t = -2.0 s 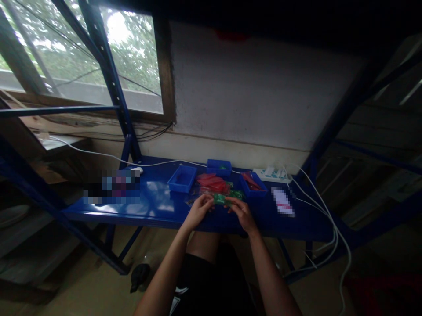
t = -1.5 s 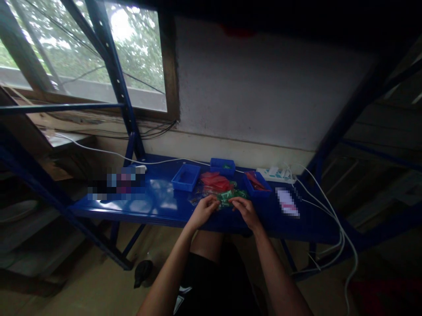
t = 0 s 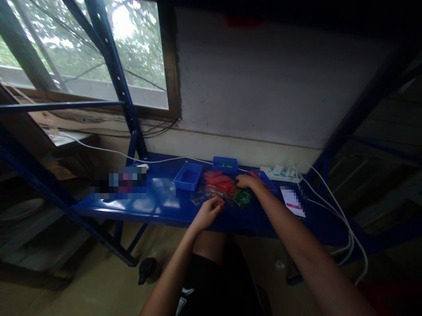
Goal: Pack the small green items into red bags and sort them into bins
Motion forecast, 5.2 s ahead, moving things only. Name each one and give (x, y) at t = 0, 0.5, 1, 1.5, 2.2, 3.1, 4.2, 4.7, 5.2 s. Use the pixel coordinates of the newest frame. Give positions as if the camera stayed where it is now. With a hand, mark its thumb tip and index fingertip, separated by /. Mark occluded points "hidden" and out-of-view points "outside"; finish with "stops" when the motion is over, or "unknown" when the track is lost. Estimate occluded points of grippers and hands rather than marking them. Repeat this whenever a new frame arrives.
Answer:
small clear packet of green items: (237, 183) (241, 177) (228, 202) stops
left hand: (223, 204)/(225, 206) (224, 204)/(225, 206) (227, 204)/(227, 207) (230, 210)/(227, 195) (230, 209)/(226, 197) (226, 206)/(225, 194) (228, 208)/(227, 196) stops
right hand: (230, 180)/(230, 177) (242, 180)/(239, 171) (231, 208)/(223, 195) (231, 204)/(227, 196) (231, 206)/(229, 199) (230, 207)/(229, 193) (230, 207)/(229, 194) (231, 206)/(229, 196) (230, 206)/(229, 198)

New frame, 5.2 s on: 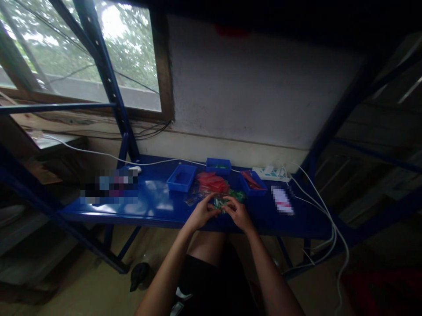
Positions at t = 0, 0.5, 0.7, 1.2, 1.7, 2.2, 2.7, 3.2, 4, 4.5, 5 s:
left hand: (221, 210)/(219, 195) (222, 214)/(222, 205) (222, 212)/(222, 206) (222, 206)/(220, 211) (220, 205)/(220, 213) (220, 206)/(218, 217) (221, 209)/(217, 217) (225, 210)/(223, 213) (222, 211)/(222, 216) (220, 213)/(219, 219) (221, 213)/(218, 220)
right hand: (223, 206)/(221, 198) (222, 206)/(222, 203) (223, 206)/(222, 202) (221, 209)/(223, 197) (223, 205)/(221, 199) (224, 205)/(223, 205) (223, 205)/(220, 207) (224, 207)/(222, 208) (223, 207)/(223, 214) (226, 205)/(224, 213) (225, 208)/(222, 201)

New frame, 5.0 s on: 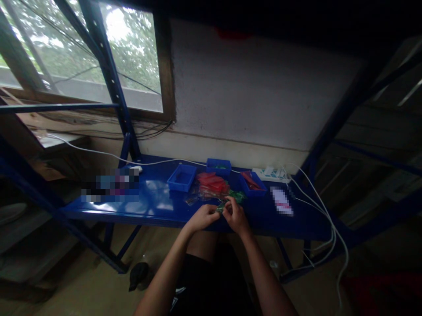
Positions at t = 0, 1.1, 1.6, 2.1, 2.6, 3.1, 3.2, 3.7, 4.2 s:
small clear packet of green items: (221, 208) (220, 206) (220, 206) (222, 202) (222, 203) (221, 202) (222, 201) (218, 165) (219, 166)
left hand: (220, 213)/(218, 220) (217, 201)/(212, 209) (218, 202)/(213, 210) (214, 203)/(219, 203) (217, 207)/(217, 201) (218, 204)/(215, 209) stops
right hand: (224, 208)/(222, 201) (223, 206)/(223, 207) (224, 207)/(223, 209) (230, 204)/(226, 204) (224, 208)/(223, 208) (227, 206)/(223, 208) (228, 203)/(225, 205) (222, 169)/(218, 162) (214, 186)/(212, 182)

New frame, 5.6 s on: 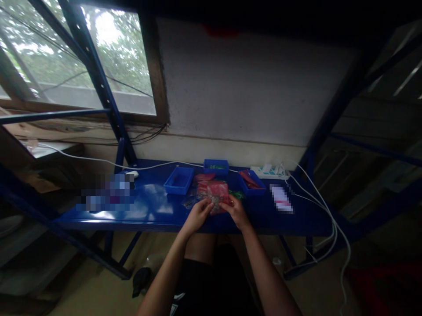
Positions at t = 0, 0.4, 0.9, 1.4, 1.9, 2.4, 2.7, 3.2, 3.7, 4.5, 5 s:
red plastic zip bag: (218, 197) (217, 197) (219, 199) (218, 200) (224, 195) (219, 208) (218, 203) (219, 206) (218, 206) (217, 206) (218, 203)
left hand: (214, 203)/(211, 210) (213, 202)/(213, 207) (216, 206)/(212, 213) (215, 206)/(215, 209) (213, 200)/(209, 208) (214, 204)/(217, 207) (212, 202)/(216, 206) (216, 205)/(217, 202) (214, 203)/(213, 209) stops
right hand: (219, 203)/(219, 197) (220, 203)/(218, 202) (217, 206)/(214, 201) (218, 206)/(214, 204) (223, 201)/(221, 203) (222, 204)/(217, 201) (223, 198)/(221, 192) (219, 204)/(217, 200) (220, 203)/(218, 202) (220, 203)/(218, 202) (225, 199)/(227, 210)

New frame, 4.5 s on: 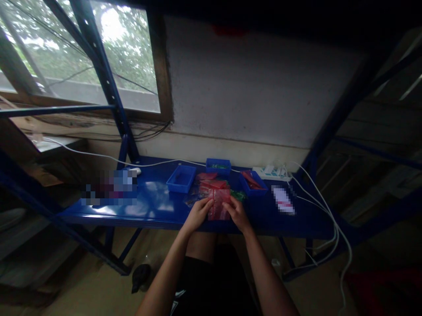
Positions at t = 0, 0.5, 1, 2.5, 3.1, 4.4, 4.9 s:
red plastic zip bag: (219, 205) (220, 201) (220, 198) (268, 162) (250, 179) stops
left hand: (215, 200)/(216, 207) (215, 200)/(214, 205) (213, 199)/(214, 198) (216, 202)/(218, 201) stops
right hand: (223, 202)/(220, 200) (228, 198)/(229, 209) (228, 199)/(223, 200) (267, 171)/(262, 163) (250, 182)/(249, 174) (221, 185)/(216, 185) (224, 188)/(219, 189)

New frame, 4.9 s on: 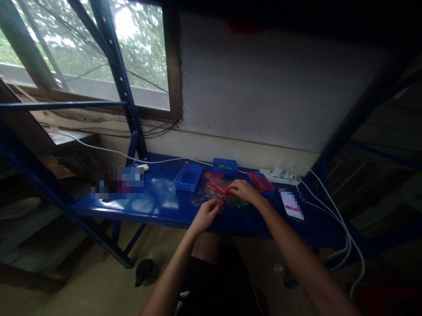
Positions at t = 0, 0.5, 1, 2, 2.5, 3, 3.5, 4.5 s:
red plastic zip bag: (222, 189) (222, 186) (230, 188) (233, 201) stops
left hand: (222, 205)/(225, 205) (222, 205)/(225, 205) (220, 197)/(217, 191) (224, 204)/(220, 209) (225, 206)/(222, 205) (226, 208)/(225, 204) (223, 205)/(225, 202) (224, 203)/(224, 206)
right hand: (230, 189)/(226, 190) (230, 180)/(225, 181) (239, 179)/(235, 182) (232, 203)/(231, 199) (232, 203)/(232, 197) (232, 203)/(232, 198) (230, 205)/(230, 199) (230, 207)/(230, 197)

